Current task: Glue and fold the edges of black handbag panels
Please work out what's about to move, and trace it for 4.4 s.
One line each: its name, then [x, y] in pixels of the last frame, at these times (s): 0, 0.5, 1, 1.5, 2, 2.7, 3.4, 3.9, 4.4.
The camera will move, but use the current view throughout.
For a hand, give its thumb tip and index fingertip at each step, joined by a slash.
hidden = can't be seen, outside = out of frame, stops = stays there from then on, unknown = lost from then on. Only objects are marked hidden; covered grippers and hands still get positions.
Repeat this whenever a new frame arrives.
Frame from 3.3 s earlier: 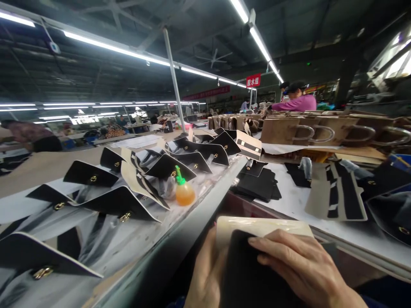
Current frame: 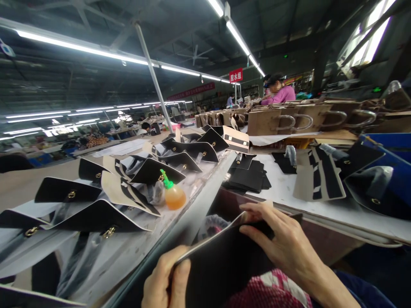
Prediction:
black and beige handbag panel: [228, 261] [229, 264] [217, 247] [238, 237] [241, 248] [232, 241] [246, 249] [253, 246] [248, 252]
right hand: [243, 223]/[241, 212] [249, 219]/[241, 213] [238, 207]/[232, 214] [247, 213]/[243, 210] [252, 210]/[239, 204] [237, 215]/[232, 212] [256, 217]/[266, 226] [256, 216]/[265, 227] [251, 220]/[264, 229]

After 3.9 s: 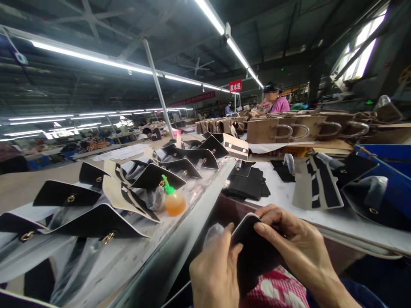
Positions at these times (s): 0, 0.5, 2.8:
left hand: [230, 245]/[234, 227] [228, 244]/[231, 242] [263, 261]/[255, 229]
right hand: [254, 222]/[264, 233] [250, 226]/[263, 235] [259, 239]/[256, 248]

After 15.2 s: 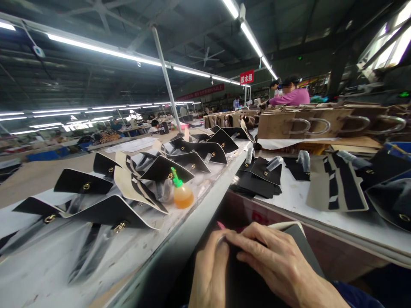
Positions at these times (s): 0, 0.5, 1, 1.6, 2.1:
black and beige handbag panel: [257, 274] [250, 273] [246, 263] [250, 258] [254, 260]
right hand: [246, 251]/[233, 236] [256, 234]/[255, 227] [260, 226]/[263, 229] [257, 220]/[258, 223] [257, 221]/[251, 220]

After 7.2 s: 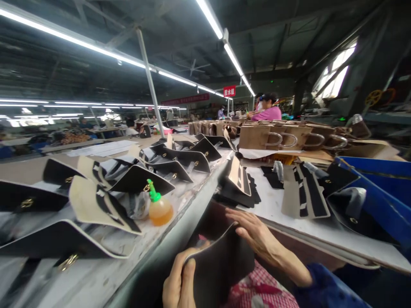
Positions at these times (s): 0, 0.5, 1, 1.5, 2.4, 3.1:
beige striped handbag panel with black lining: [218, 267] [213, 273] [207, 278] [216, 297] [228, 286] [231, 301]
right hand: [234, 227]/[225, 217] [236, 261]/[234, 257] [219, 289]/[231, 301] [227, 254]/[236, 269] [220, 252]/[230, 264] [226, 248]/[217, 252]

